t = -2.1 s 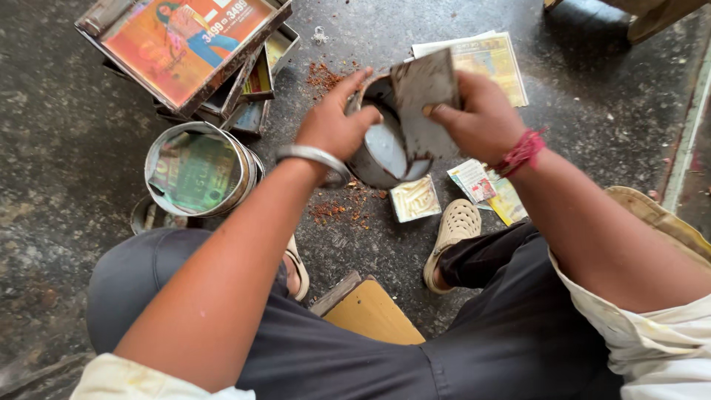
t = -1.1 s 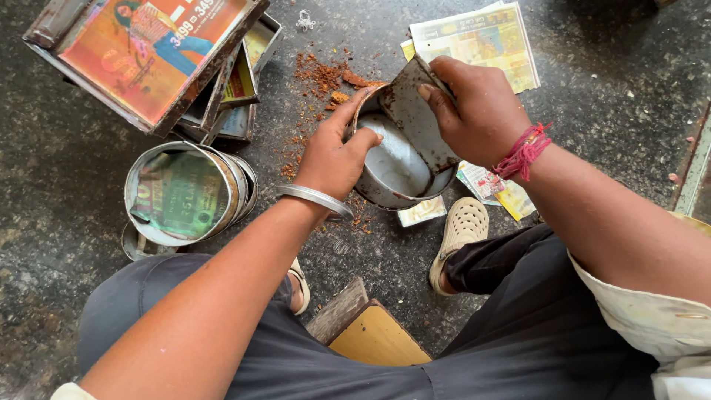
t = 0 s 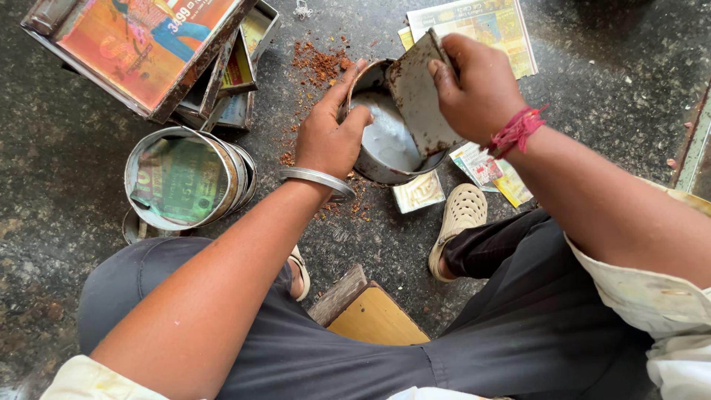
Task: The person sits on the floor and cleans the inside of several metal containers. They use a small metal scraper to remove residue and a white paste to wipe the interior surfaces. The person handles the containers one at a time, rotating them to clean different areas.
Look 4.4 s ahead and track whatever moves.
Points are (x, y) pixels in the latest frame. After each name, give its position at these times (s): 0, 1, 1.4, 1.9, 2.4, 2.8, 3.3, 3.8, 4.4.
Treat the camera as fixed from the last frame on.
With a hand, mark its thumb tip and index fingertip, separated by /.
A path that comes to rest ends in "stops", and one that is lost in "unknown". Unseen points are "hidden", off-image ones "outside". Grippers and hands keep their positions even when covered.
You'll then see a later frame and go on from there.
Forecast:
round metal tin: (389, 124) (390, 139) (396, 138) (398, 142) (368, 109) (367, 113) (369, 129) (371, 111) (362, 104)
flat metal scraper: (422, 96) (411, 102) (422, 99) (429, 103) (461, 77) (433, 93) (421, 91) (441, 94) (449, 92)
left hand: (366, 115)/(360, 60) (364, 117)/(375, 77) (367, 117)/(375, 78) (370, 122)/(382, 85) (346, 107)/(333, 11) (339, 110)/(354, 70) (361, 123)/(366, 85) (354, 106)/(357, 68) (340, 101)/(337, 60)
right hand: (428, 63)/(434, 61) (424, 77)/(423, 69) (431, 64)/(433, 59) (434, 63)/(439, 61) (495, 21)/(495, 35) (426, 85)/(440, 52) (414, 94)/(429, 66) (424, 71)/(432, 60) (451, 36)/(452, 44)

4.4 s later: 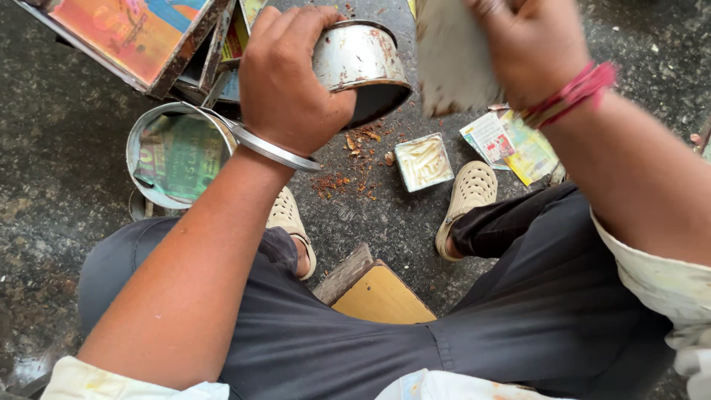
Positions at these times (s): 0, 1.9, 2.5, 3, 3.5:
round metal tin: (360, 73) (346, 48) (361, 72) (362, 63) (367, 37)
flat metal scraper: (455, 58) (467, 19) (355, 122) (370, 66) (389, 36)
left hand: (335, 70)/(331, 23) (310, 9)/outside (356, 39)/(358, 23) (355, 21)/(349, 3) (326, 31)/outside
right hand: outside/(460, 2) outside (406, 108)/(362, 107) (382, 58)/(376, 18) (401, 32)/outside

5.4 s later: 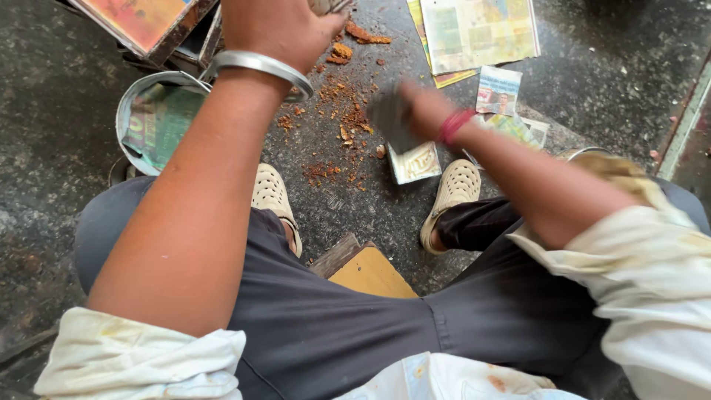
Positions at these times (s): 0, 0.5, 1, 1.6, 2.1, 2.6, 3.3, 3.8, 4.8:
round metal tin: hidden hidden (399, 10) (395, 42) (401, 43) (397, 38) (414, 14) (407, 8) outside
flat metal scraper: (391, 116) (383, 217) stops
right hand: (407, 116)/(403, 99) (410, 158)/(407, 149) (394, 151)/(392, 151) (424, 110)/(379, 65) (417, 82)/(386, 41) (408, 100)/(367, 55) (403, 110)/(398, 73) (410, 77)/(379, 31) (373, 83)/(356, 51)

